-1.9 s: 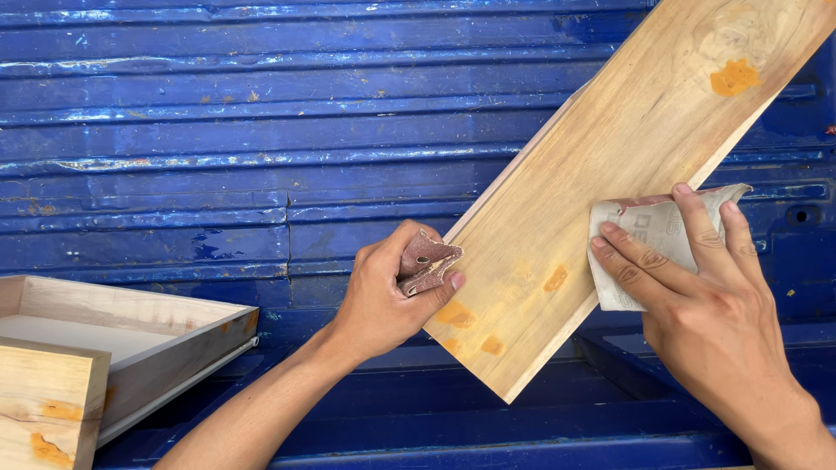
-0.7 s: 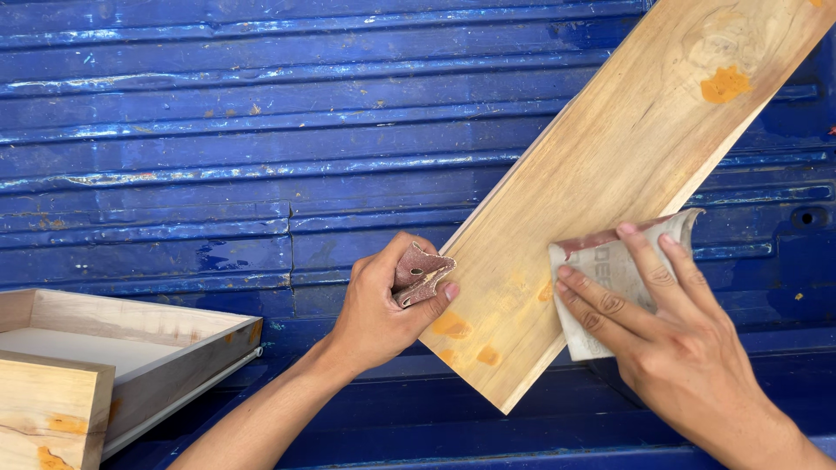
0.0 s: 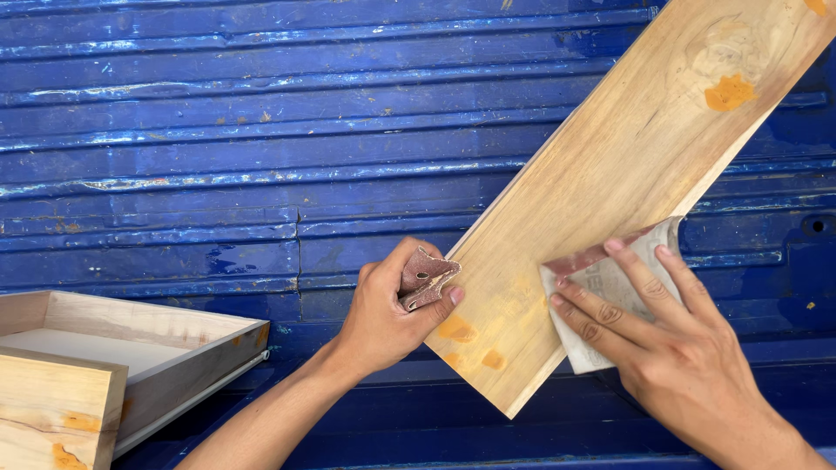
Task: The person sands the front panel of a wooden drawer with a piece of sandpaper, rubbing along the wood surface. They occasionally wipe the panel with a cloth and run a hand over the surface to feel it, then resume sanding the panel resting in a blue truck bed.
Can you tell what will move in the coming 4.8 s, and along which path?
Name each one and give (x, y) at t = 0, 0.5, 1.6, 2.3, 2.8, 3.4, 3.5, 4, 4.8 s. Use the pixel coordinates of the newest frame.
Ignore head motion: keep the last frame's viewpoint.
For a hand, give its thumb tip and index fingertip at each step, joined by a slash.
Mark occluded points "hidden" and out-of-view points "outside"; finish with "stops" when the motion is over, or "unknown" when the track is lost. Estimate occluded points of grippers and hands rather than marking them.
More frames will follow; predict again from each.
wooden drawer with knotted front panel: (640, 172) (642, 173) (632, 172) (629, 171) (632, 171) (635, 178) (641, 178) (627, 191) (617, 202)
folded reddish sanding disc: (427, 278) (428, 277) (433, 275) (434, 272) (432, 271) (419, 297) (415, 303) (405, 329) (401, 341)
white-backed sandpaper sheet: (606, 295) (600, 300) (619, 285) (617, 292) (606, 313) (632, 371) (617, 360) (634, 370) hidden
left hand: (461, 291)/(441, 269) (461, 291)/(441, 266) (463, 289)/(446, 263) (462, 287)/(451, 262) (464, 285)/(449, 260) (455, 306)/(436, 279) (454, 311)/(433, 284) (449, 334)/(427, 297) (446, 343)/(421, 305)
right hand: (620, 340)/(570, 297) (618, 332)/(568, 288) (626, 324)/(573, 285) (628, 329)/(577, 292) (622, 338)/(573, 299) (674, 386)/(638, 321) (651, 401)/(602, 329) (613, 429)/(557, 370) (609, 448)/(559, 396)

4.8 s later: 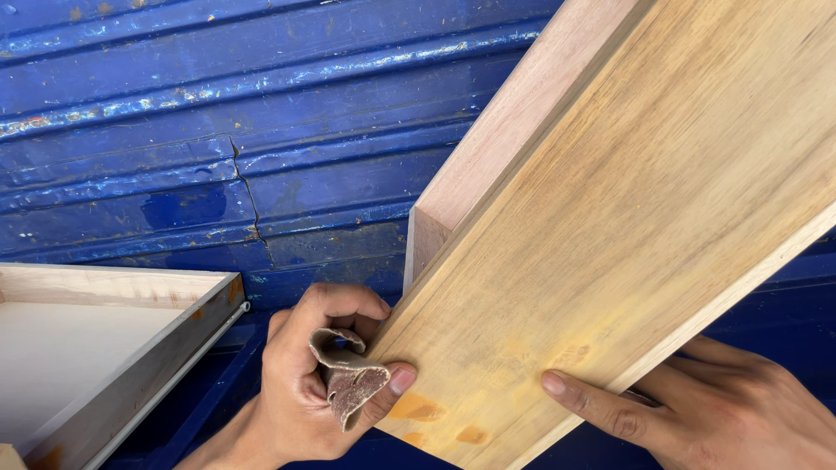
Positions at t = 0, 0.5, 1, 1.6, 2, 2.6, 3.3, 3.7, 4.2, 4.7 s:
wooden drawer with knotted front panel: (705, 131) (694, 134) (690, 131) (716, 100) (741, 103) (728, 191) (710, 202) (706, 201) (701, 199) (692, 207)
folded reddish sanding disc: (347, 377) (345, 382) (348, 379) (357, 342) (372, 296) (381, 271) stops
white-backed sandpaper sheet: hidden hidden hidden hidden (606, 341) (602, 358) (618, 360) (578, 386) (584, 369) (615, 348)
left hand: (414, 365)/(375, 316) (413, 371)/(375, 316) (414, 370)/(376, 315) (417, 348)/(380, 300) (420, 315)/(389, 269) (425, 307)/(415, 250) stops
right hand: (625, 432)/(569, 372) (632, 410)/(583, 354) (634, 407)/(588, 345) (641, 379)/(589, 310) (657, 411)/(572, 333) (552, 420)/(502, 376) (558, 424)/(500, 374) (551, 431)/(496, 385) (559, 421)/(500, 372) (570, 414)/(511, 369)

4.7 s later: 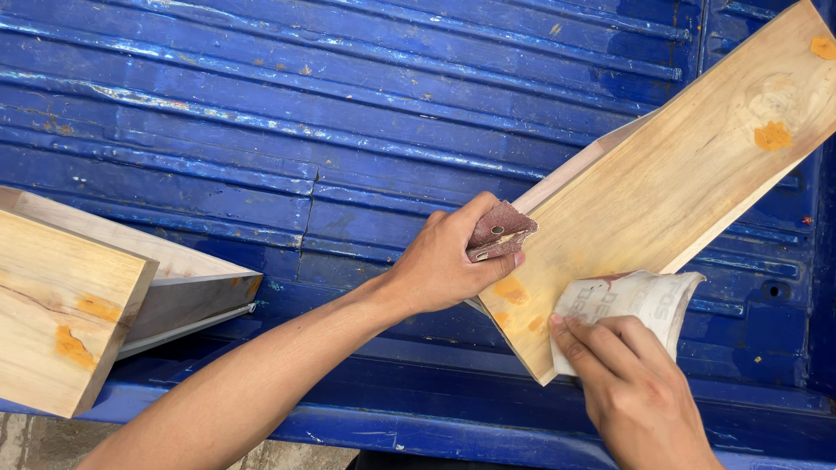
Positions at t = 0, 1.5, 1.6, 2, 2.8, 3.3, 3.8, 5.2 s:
white-backed sandpaper sheet: (624, 311) (592, 329) (608, 306) (595, 309) (602, 303) (615, 290) (606, 280) (617, 273)
right hand: (587, 376)/(556, 327) (570, 373)/(538, 327) (571, 371)/(539, 327) (572, 364)/(542, 316) (575, 368)/(543, 323) (577, 362)/(543, 317) (568, 362)/(534, 318) (570, 353)/(541, 317)

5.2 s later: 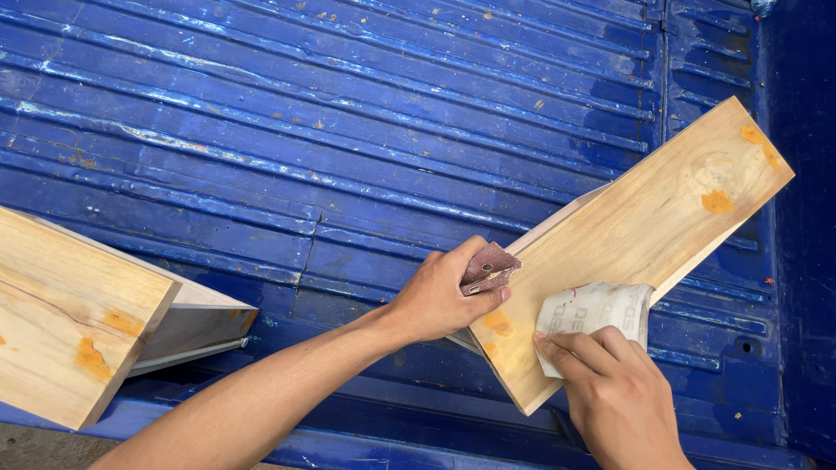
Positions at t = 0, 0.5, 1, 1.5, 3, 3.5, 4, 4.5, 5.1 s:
folded reddish sanding disc: (487, 269) (484, 268) (482, 272) (481, 276) (470, 274) (469, 272) (476, 271) (481, 274) (481, 276)
white-backed sandpaper sheet: (594, 317) (542, 364) (601, 402) hidden hidden hidden (637, 276) (619, 287) (625, 273)
left hand: (508, 293)/(506, 263) (507, 292)/(503, 263) (503, 295)/(500, 266) (503, 297)/(500, 270) (494, 296)/(487, 271) (492, 294)/(485, 270) (498, 292)/(495, 265) stops
right hand: (554, 392)/(527, 356) (540, 411)/(517, 376) (621, 423)/(588, 349) (591, 409)/(533, 329) (586, 393)/(540, 315) (633, 382)/(609, 308) (601, 322)/(589, 290) (585, 339)/(560, 300) (587, 340)/(558, 299)

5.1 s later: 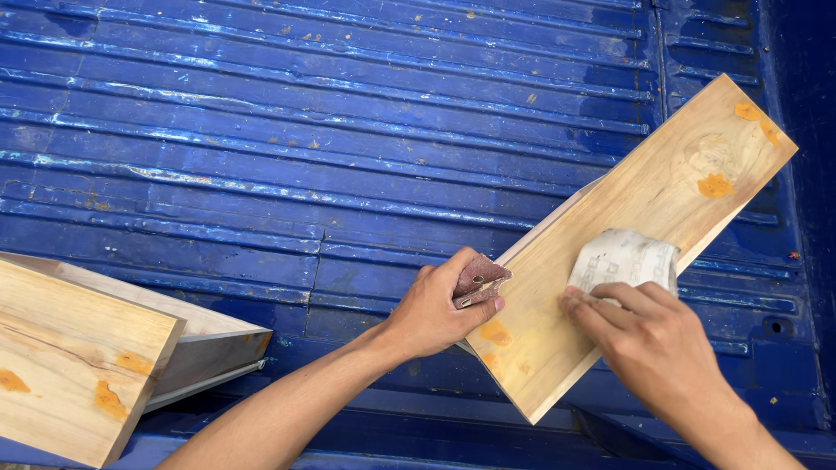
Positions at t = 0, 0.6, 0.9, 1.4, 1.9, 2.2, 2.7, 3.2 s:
folded reddish sanding disc: (479, 281) (477, 281) (476, 281) (468, 296) (460, 322) (461, 321) (463, 314) (463, 293)
white-backed sandpaper sheet: (624, 265) (626, 243) (632, 235) (758, 364) (743, 411) (707, 436) (677, 454) (666, 413)
left hand: (501, 301)/(496, 274) (500, 302)/(495, 275) (500, 300)/(496, 274) (494, 313)/(482, 290) (487, 335)/(473, 306) (488, 334)/(474, 306) (491, 328)/(476, 301) (490, 310)/(476, 287)
right hand: (593, 338)/(559, 298) (586, 319)/(559, 284) (622, 299)/(591, 272) (637, 373)/(607, 290) (628, 436)/(568, 359) (604, 458)/(533, 390) outside/(516, 402) (577, 433)/(517, 345)

